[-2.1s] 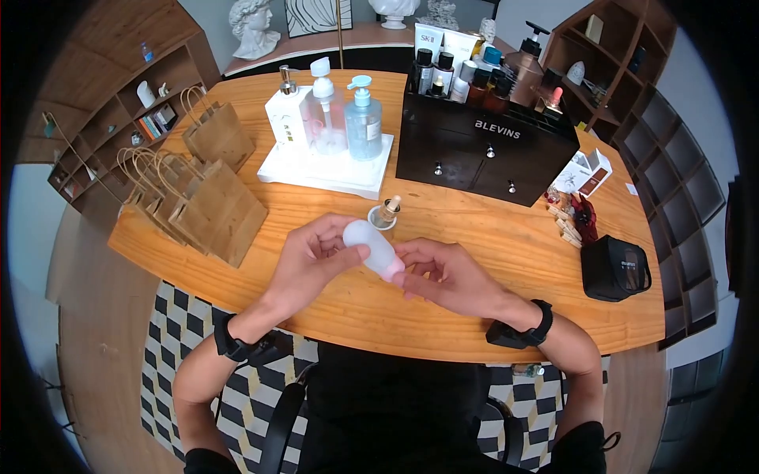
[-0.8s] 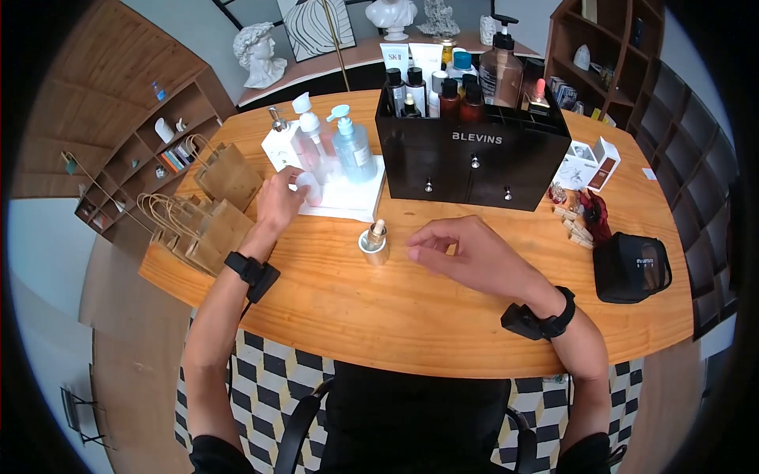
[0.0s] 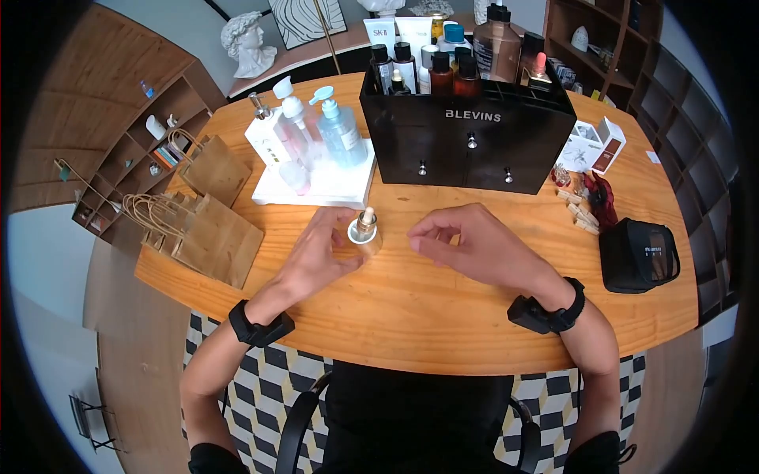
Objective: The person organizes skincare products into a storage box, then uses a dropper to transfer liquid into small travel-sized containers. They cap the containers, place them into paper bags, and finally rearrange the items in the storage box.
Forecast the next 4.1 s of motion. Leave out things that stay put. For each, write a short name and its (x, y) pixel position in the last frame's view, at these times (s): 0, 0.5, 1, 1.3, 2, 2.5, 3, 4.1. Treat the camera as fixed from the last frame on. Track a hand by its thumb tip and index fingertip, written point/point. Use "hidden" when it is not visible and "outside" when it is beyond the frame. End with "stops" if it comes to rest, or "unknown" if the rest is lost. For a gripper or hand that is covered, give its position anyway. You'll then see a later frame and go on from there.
small glass container with dropper: (364, 232) (363, 230) (329, 181) (329, 171) (340, 177) stops
left hand: (360, 260)/(354, 211) (369, 249)/(356, 205) (340, 198)/(317, 155) (340, 185)/(319, 150) (325, 196)/(301, 174) (407, 278)/(428, 215) (421, 261)/(436, 195) (478, 279)/(496, 238)
right hand: (413, 245)/(413, 243) (416, 245)/(416, 243) (415, 247)/(413, 243) (415, 249)/(415, 247) (419, 243)/(418, 240) (384, 333)/(388, 298) (405, 308)/(418, 284) (485, 195)/(480, 174)

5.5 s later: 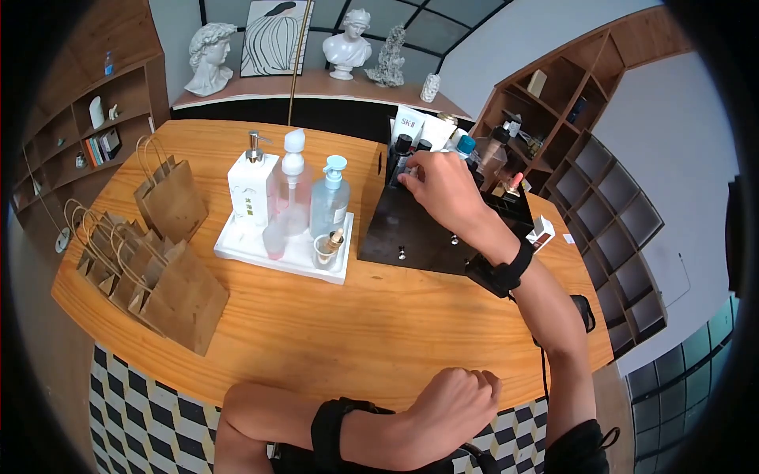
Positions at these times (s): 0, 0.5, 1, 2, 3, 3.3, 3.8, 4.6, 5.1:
small square black dropper bottle: (407, 175) (429, 155) (370, 267) stops
small amber bottle with black cap: (452, 183) (452, 183) (452, 183) (452, 183) (455, 179) (460, 167) (400, 275) (388, 262) (388, 262)
small amber bottle with black cap: (470, 190) (470, 190) (470, 190) (470, 190) (478, 185) (480, 184) (421, 287) (413, 270) (414, 265)
left hand: (463, 404)/(472, 381) (467, 409)/(484, 380) (468, 414)/(484, 384) (463, 408)/(487, 372) (474, 412)/(485, 370) (474, 410)/(484, 368) stops
right hand: (408, 176)/(414, 171) (442, 149)/(447, 136) (372, 262)/(373, 256) (368, 263)/(366, 254) (456, 178)/(462, 162) (481, 158)/(486, 145) (412, 275)/(418, 259) (415, 258)/(420, 249) (431, 234)/(436, 226)

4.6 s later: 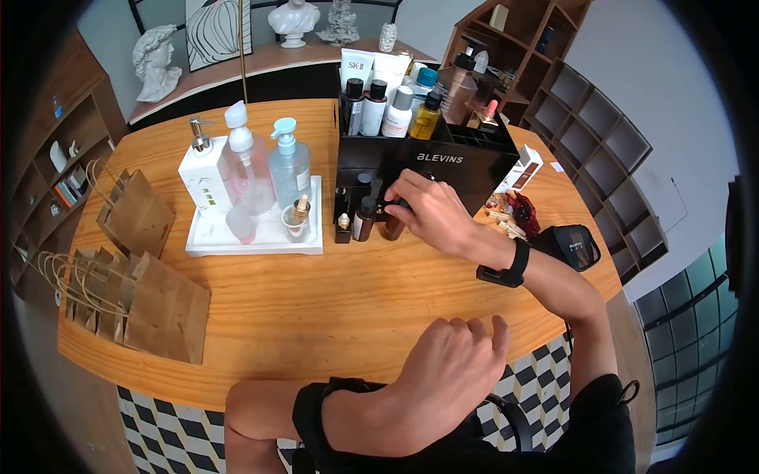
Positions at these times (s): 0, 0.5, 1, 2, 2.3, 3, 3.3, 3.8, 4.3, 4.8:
small round white bottle with silver cap: (397, 115) (397, 115) (397, 115) (403, 117) (412, 111) (435, 219) stops
small yellow bottle with black cap: (425, 118) (425, 118) (425, 118) (437, 123) (441, 124) (453, 230) (444, 232) (447, 220) (454, 219) (454, 219)
left hand: (468, 364)/(487, 322) (471, 364)/(488, 318) (479, 370)/(487, 320) stops
right hand: (392, 209)/(396, 199) (403, 180)/(406, 171) (428, 95)/(430, 81) (396, 111)/(409, 96) (413, 108)/(421, 88) (435, 219)/(438, 202) (428, 218)/(433, 200) (447, 211)/(443, 189) (475, 177)/(475, 167) (422, 102)/(420, 84)

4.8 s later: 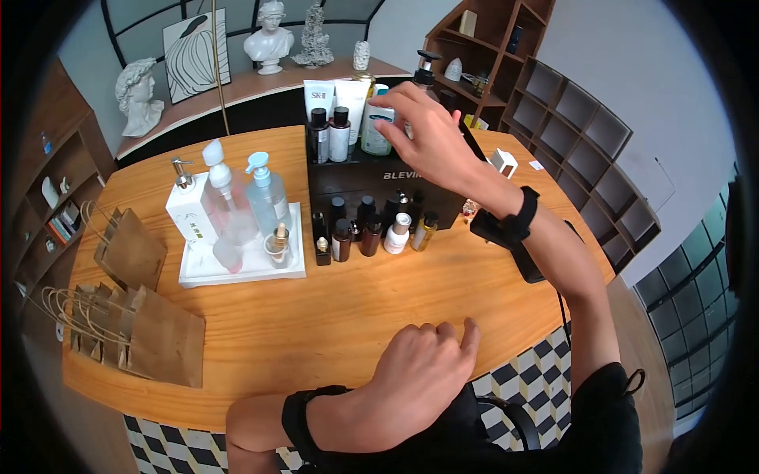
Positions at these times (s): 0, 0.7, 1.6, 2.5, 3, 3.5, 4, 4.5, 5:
slim dark bottle with black cap: (319, 135) (321, 137) (331, 267) (324, 267) stops
white-labelled bottle with black cap: (339, 135) (341, 138) (355, 269) (349, 259) stops
clear bottle with teal cap: (377, 126) (377, 126) (377, 126) (377, 126) (378, 126) (418, 115) (383, 253) stops
left hand: (460, 374)/(458, 330) (458, 372)/(461, 328) (462, 371)/(463, 327) (455, 371)/(463, 325) (457, 372)/(456, 326) (460, 374)/(460, 327) (459, 376)/(462, 329) (456, 370)/(456, 319) (447, 360)/(445, 302)
right hand: (379, 124)/(376, 107) (317, 129)/(323, 106) (337, 268)/(332, 245) (352, 220)/(351, 206) (380, 100)/(383, 82) (439, 87)/(433, 66) (388, 246)/(382, 225) (401, 170)/(406, 160) (359, 100)/(354, 81)

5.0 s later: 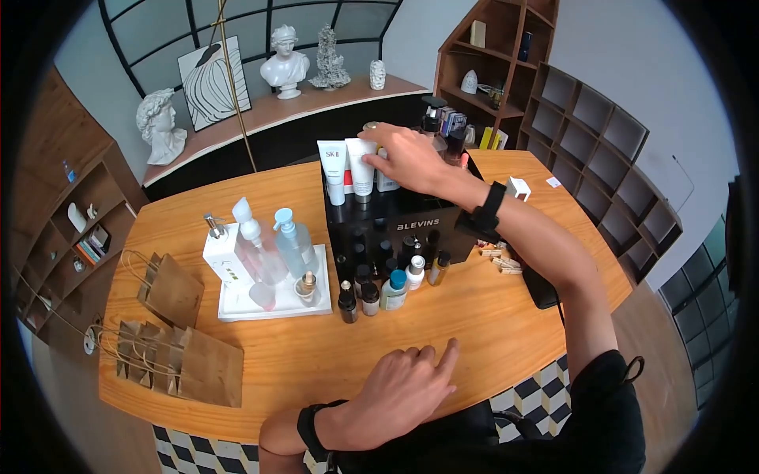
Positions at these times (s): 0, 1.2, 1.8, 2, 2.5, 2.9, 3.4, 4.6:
white cosmetic tube: (362, 166) (426, 284) stops
flat white lotion bottle: (387, 178) (387, 178) (387, 178) (387, 178) (401, 159) (486, 250) (451, 283) (450, 284)
pink lipstick in gold case: (461, 169) (461, 169) (461, 169) (461, 169) (461, 169) (461, 169) (461, 169) (495, 165)
left hand: (447, 390)/(447, 343) (453, 392)/(454, 345) (458, 398)/(459, 351) (458, 400)/(458, 354) (457, 398)/(456, 349) stops
right hand: (370, 155)/(364, 135) (436, 271)/(435, 266) (434, 208)/(433, 203) (401, 163)/(399, 151) (409, 142)/(406, 127) (491, 238)/(489, 221) (451, 276)/(451, 254) (501, 154)/(509, 129)

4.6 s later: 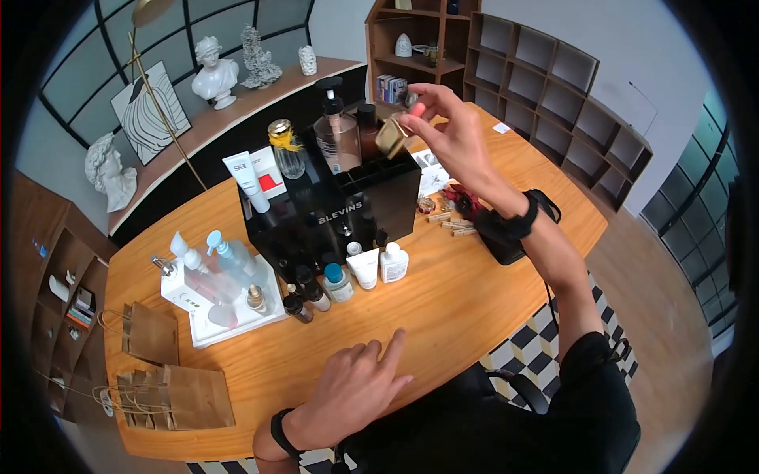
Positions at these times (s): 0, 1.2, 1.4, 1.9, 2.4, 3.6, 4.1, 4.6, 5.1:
pink lipstick in gold case: (397, 133) (408, 228) stops
tall brown bottle with black cap: (369, 130) (369, 130) (369, 131) (392, 111) (430, 241) (409, 256) stops
pale blue SK-II tube: (247, 180) (247, 180) (247, 180) (247, 180) (247, 180) (246, 182) (268, 228) (297, 327) (289, 328)
left hand: (408, 380)/(397, 333) (410, 379)/(397, 333) (409, 381)/(397, 335) (409, 379)/(397, 332) (410, 378)/(397, 331) (402, 384)/(390, 337) (410, 388)/(401, 343) stops
right hand: (404, 119)/(409, 89) (405, 136)/(407, 128) (369, 123)/(369, 95) (396, 102)/(404, 68) (430, 243)/(424, 206) (243, 167)/(245, 153) (284, 197)/(285, 194) (305, 317)/(308, 313) (277, 263)/(285, 260)

